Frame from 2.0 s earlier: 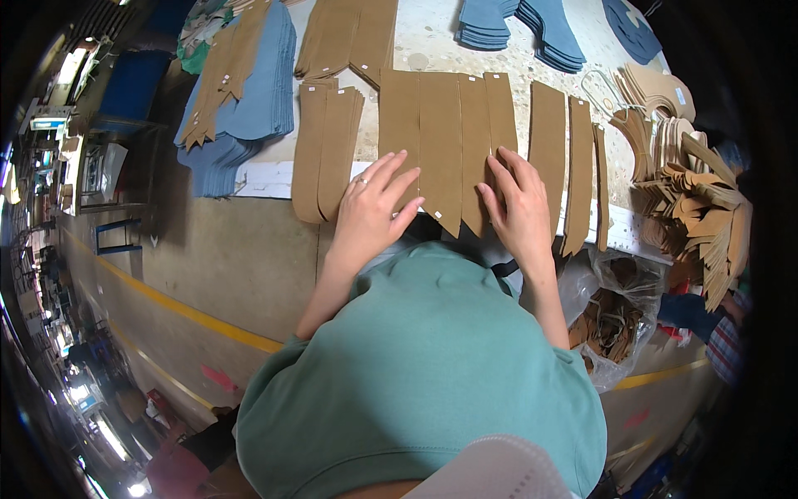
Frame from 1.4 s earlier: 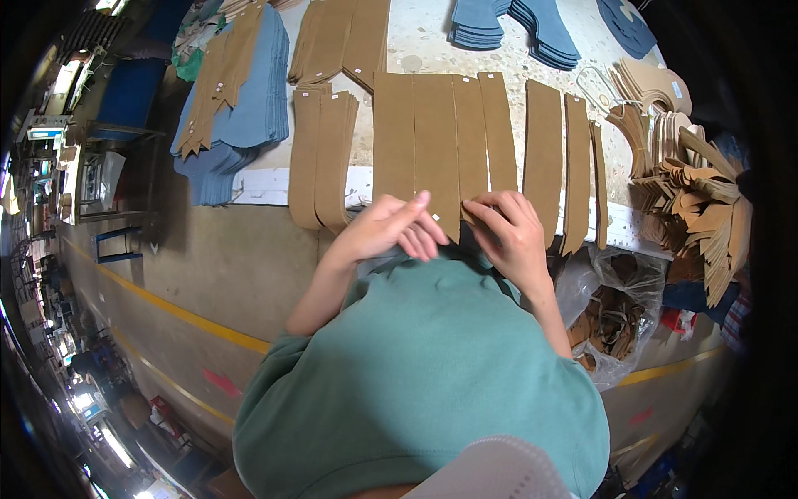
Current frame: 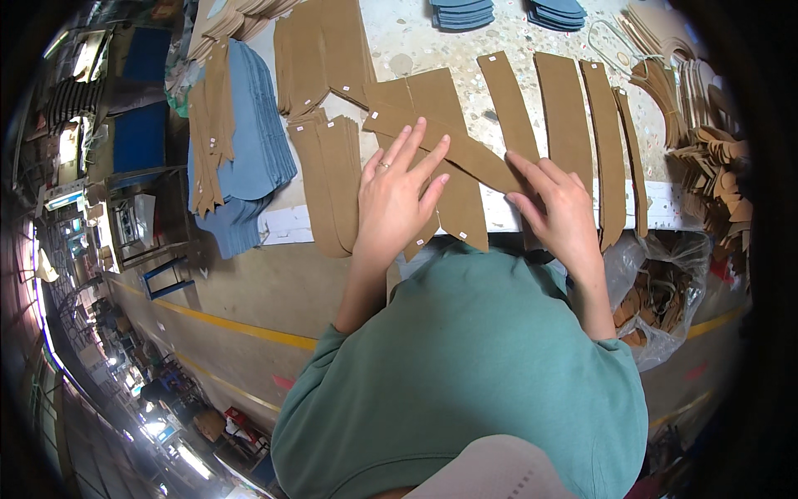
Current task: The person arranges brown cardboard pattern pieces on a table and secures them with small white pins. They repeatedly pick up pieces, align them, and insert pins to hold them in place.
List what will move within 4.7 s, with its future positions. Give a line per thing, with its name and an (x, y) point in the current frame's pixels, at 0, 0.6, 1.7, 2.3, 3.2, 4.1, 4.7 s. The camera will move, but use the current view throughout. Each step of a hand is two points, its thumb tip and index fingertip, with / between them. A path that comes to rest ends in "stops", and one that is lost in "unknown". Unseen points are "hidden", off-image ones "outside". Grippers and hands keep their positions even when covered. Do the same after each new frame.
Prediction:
narrow brown pointed pattern piece: (451, 150) (459, 195) (474, 148) stops
thin brown strip: (199, 150) (199, 150) (199, 150) (212, 140) (207, 152) (166, 156) (239, 179)
left hand: (446, 176)/(449, 144) (454, 153)/(441, 114) (245, 226)/(247, 217) (224, 140)/(206, 140) (208, 141)/(211, 148) (154, 148)/(156, 133) (237, 187)/(245, 169)
right hand: (515, 199)/(516, 160) (509, 256)/(501, 228) (445, 176)/(444, 120) unknown

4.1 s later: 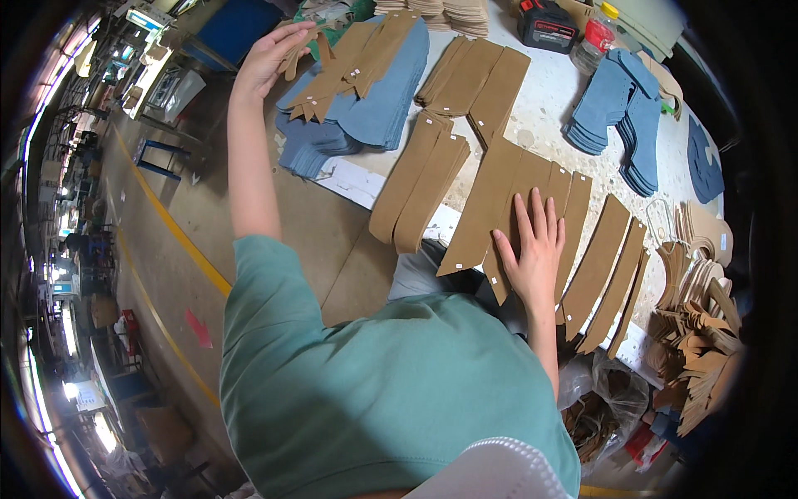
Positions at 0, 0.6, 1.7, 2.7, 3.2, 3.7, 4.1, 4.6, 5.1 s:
thin brown strip: (308, 47) (350, 116) stops
bunch of wide brown pattern pieces: (334, 72) (334, 72) (328, 69) (514, 178) (514, 221) (508, 210) (350, 57) (334, 68) (339, 63)
left hand: (308, 33)/(314, 24) (340, 120)/(355, 114) (335, 60)/(327, 64) (508, 149)/(543, 164) (493, 235)/(505, 222) (489, 226)/(499, 203) (309, 49)/(327, 40) (316, 75)/(318, 75) (337, 89)/(314, 65)

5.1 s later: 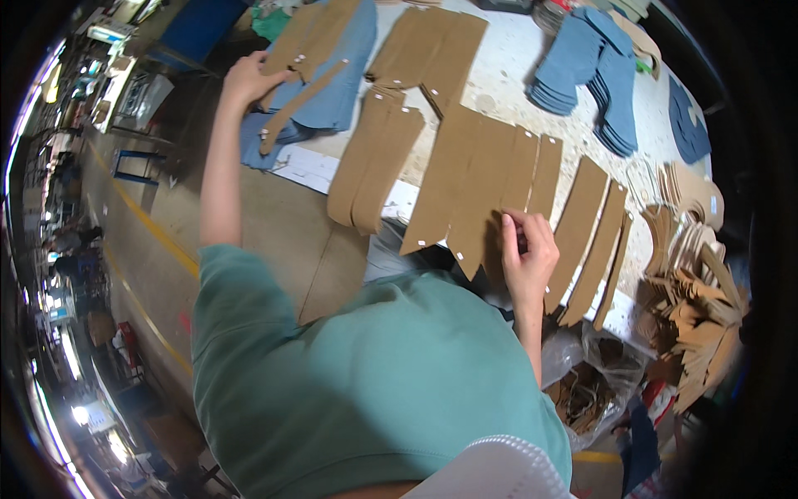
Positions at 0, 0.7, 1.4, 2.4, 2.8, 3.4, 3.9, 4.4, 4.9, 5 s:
bunch of wide brown pattern pieces: (289, 50) (279, 57) (240, 38) (625, 296) (607, 284) (602, 270) (401, 189) (401, 188) (476, 169) (465, 169)
narrow brown pointed pattern piece: hidden hidden (269, 62) (269, 64) (353, 113) (489, 198) (489, 198) (489, 198) (489, 198) (487, 211)
narrow brown pointed pattern piece: hidden hidden hidden (264, 67) (338, 115) (495, 207) (507, 203) (528, 221) stops
left hand: (289, 76)/(266, 55) (269, 57)/(271, 61) (215, 32)/(233, 15) (269, 48)/(265, 51) (322, 79)/(333, 54) (443, 229)/(446, 203) (404, 191)/(425, 178) (422, 195)/(433, 180) (477, 216)/(454, 198) (471, 211)/(455, 195)
right hand: (508, 219)/(508, 216) (534, 234)/(532, 230) (514, 232)/(501, 229) (625, 297)/(630, 272) (611, 277)/(610, 259) (593, 267)/(595, 252) (500, 190)/(524, 166) (535, 224)/(549, 193) (530, 235)/(541, 203) (533, 238)/(545, 201)

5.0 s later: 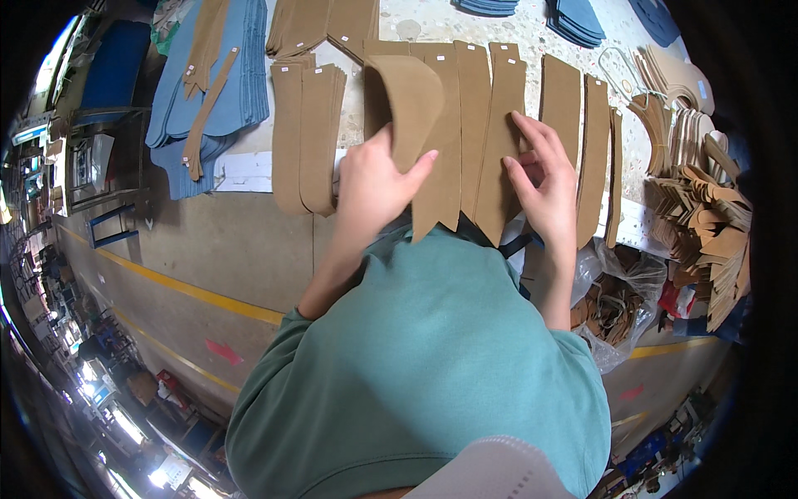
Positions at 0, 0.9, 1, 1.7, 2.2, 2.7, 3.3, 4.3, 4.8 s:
bunch of wide brown pattern pieces: (409, 110) (328, 143) (325, 140) (325, 146) (321, 148) (324, 149) (323, 149) (314, 164) (397, 171)
narrow brown pointed pattern piece: (440, 162) (371, 140) stops
narrow brown pointed pattern piece: (501, 143) (529, 176) (510, 164) (467, 131) (476, 110) (409, 130) (462, 112) (508, 135) (525, 131)
left hand: (431, 155)/(408, 142) (355, 162)/(357, 154) (349, 163)/(354, 155) (349, 175)/(356, 161) (345, 174)/(358, 160) (346, 174)/(359, 162) (340, 178)/(354, 155) (294, 156)/(329, 109) (400, 171)/(421, 151)
right hand: (512, 163)/(514, 118) (541, 182)/(545, 118) (519, 164)/(526, 103) (486, 169)/(471, 130) (490, 132)/(471, 98) (449, 160)/(427, 127) (502, 154)/(489, 125) (509, 140)/(515, 102) (526, 137)/(537, 72)

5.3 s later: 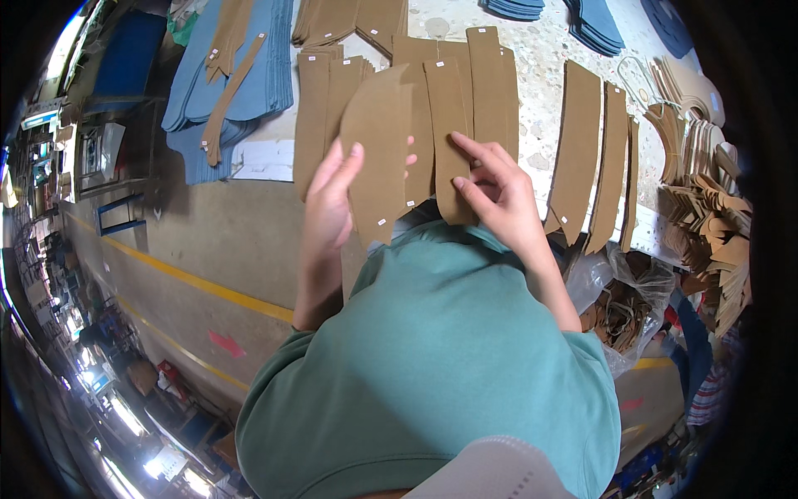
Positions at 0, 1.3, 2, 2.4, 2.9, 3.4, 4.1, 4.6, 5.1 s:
narrow brown pointed pattern piece: hidden (512, 130) (545, 137) (624, 215) (402, 120) (402, 120) (402, 120) (402, 120) (521, 154)
bunch of wide brown pattern pieces: (377, 150) (325, 134) (321, 138) (311, 143) (274, 156) (271, 155) (273, 151) (308, 127) (407, 122)
narrow brown pointed pattern piece: (451, 140) (450, 139) (450, 139) (450, 139) (450, 139) (458, 148) (418, 125) (422, 130) (544, 173)
left hand: (357, 144)/(378, 123) (304, 138)/(317, 105) (298, 143)/(313, 114) (288, 148)/(303, 114) (259, 173)/(264, 133) (253, 166)/(270, 136) (258, 169)/(274, 139) (292, 125)/(295, 86) (405, 147)/(414, 109)
right hand: (463, 183)/(458, 138) (521, 142)/(517, 107) (557, 144)/(559, 107) (627, 197)/(614, 162) (464, 150)/(463, 92) (474, 163)/(455, 145) (430, 163)/(442, 113) (443, 179)/(425, 136) (547, 174)/(542, 96)

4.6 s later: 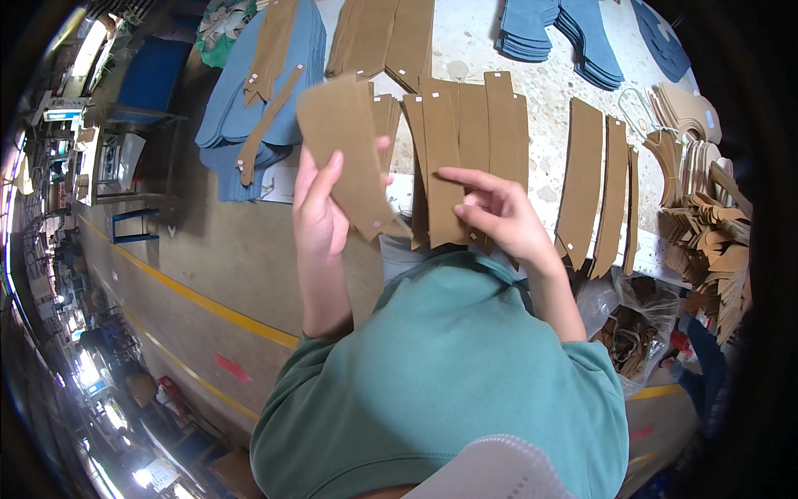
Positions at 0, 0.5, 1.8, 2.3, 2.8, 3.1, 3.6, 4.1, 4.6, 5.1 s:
narrow brown pointed pattern piece: (520, 156) (520, 156) (520, 156) (520, 156) (538, 158) (598, 186) (632, 230) (633, 227) (539, 165) (540, 172)
narrow brown pointed pattern piece: (416, 150) (532, 184) hidden hidden hidden hidden hidden hidden hidden hidden
bunch of wide brown pattern pieces: (347, 156) (431, 157) (387, 148) stops
narrow brown pointed pattern piece: (501, 143) (501, 143) (499, 160) (500, 160) (512, 161) (555, 163) (540, 156) (518, 167) (505, 168) (505, 168)
narrow brown pointed pattern piece: (444, 165) (551, 202) hidden hidden hidden hidden hidden hidden hidden hidden
left hand: (330, 153)/(333, 118) (428, 180)/(436, 145) (347, 142)/(341, 117) (504, 216)/(499, 167) (504, 209)/(503, 185) (528, 242)/(543, 195) (552, 226)/(573, 192) (505, 202)/(519, 196) (471, 223)/(488, 203) (482, 238)/(493, 214)
right hand: (461, 211)/(446, 170) (553, 202)/(549, 134) (494, 80)/(494, 64) (520, 190)/(533, 171) (537, 195)/(535, 161) (602, 203)/(614, 160) (641, 234)/(654, 193) (640, 228)/(644, 180) (548, 202)/(547, 168) (543, 213)/(546, 180)

